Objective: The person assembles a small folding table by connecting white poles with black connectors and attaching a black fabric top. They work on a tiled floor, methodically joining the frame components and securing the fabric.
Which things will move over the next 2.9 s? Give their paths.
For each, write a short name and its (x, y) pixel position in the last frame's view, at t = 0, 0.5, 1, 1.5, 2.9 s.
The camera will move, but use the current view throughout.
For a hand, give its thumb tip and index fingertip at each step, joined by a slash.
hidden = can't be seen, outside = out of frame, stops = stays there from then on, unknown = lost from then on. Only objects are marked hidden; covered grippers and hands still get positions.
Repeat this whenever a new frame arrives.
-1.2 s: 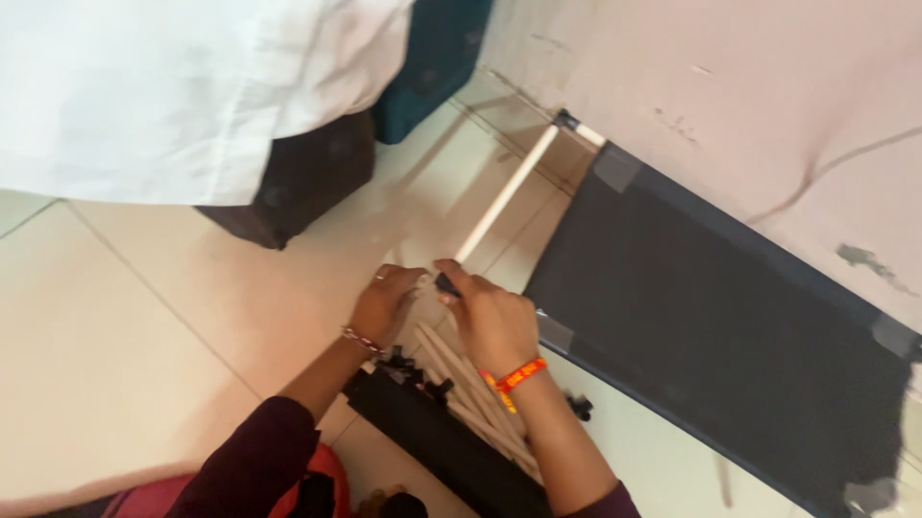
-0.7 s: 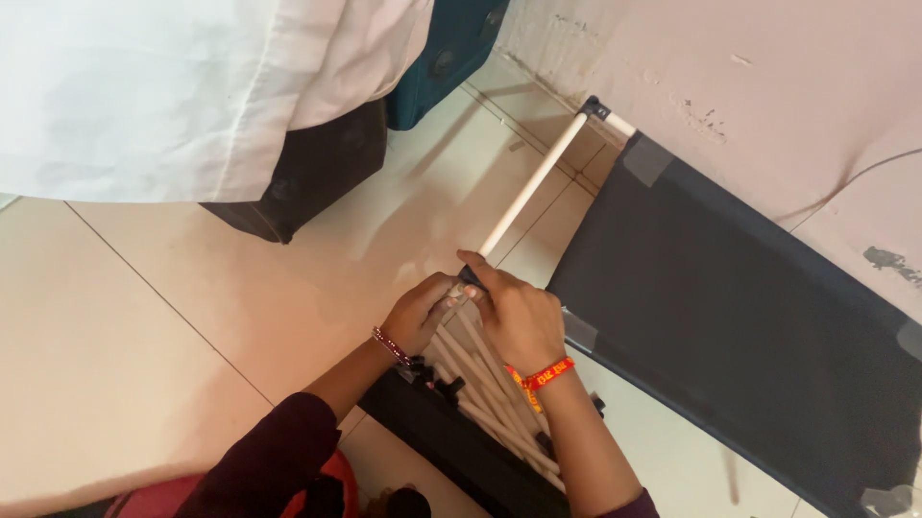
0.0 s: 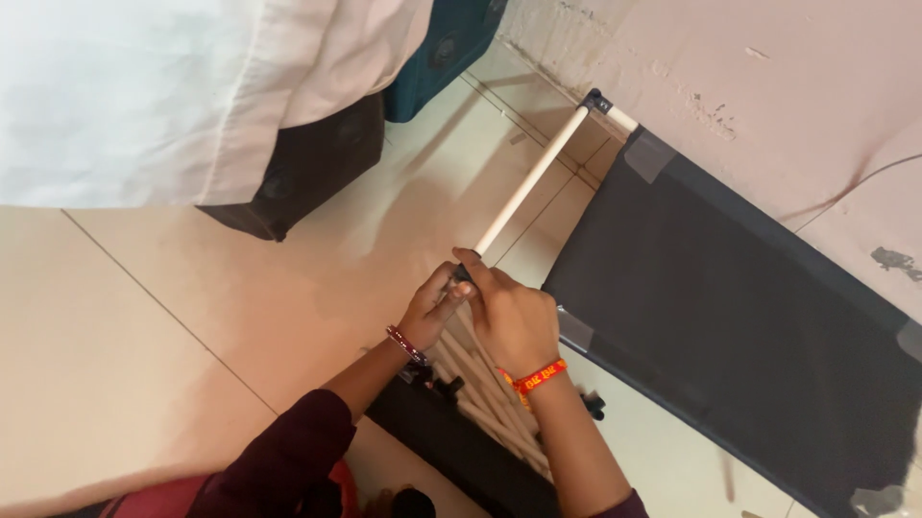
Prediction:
white pole table frame with black fabric top: (725, 309) (716, 308) (715, 312) (750, 332) (719, 336)
left hand: (464, 289)/(469, 271) (479, 290)/(471, 292) (476, 297)/(474, 292) (492, 270)/(490, 228) (485, 220)/(487, 217)
right hand: (469, 288)/(460, 248) (469, 294)/(461, 254) (471, 299)/(461, 257) (586, 374)/(580, 312) outside

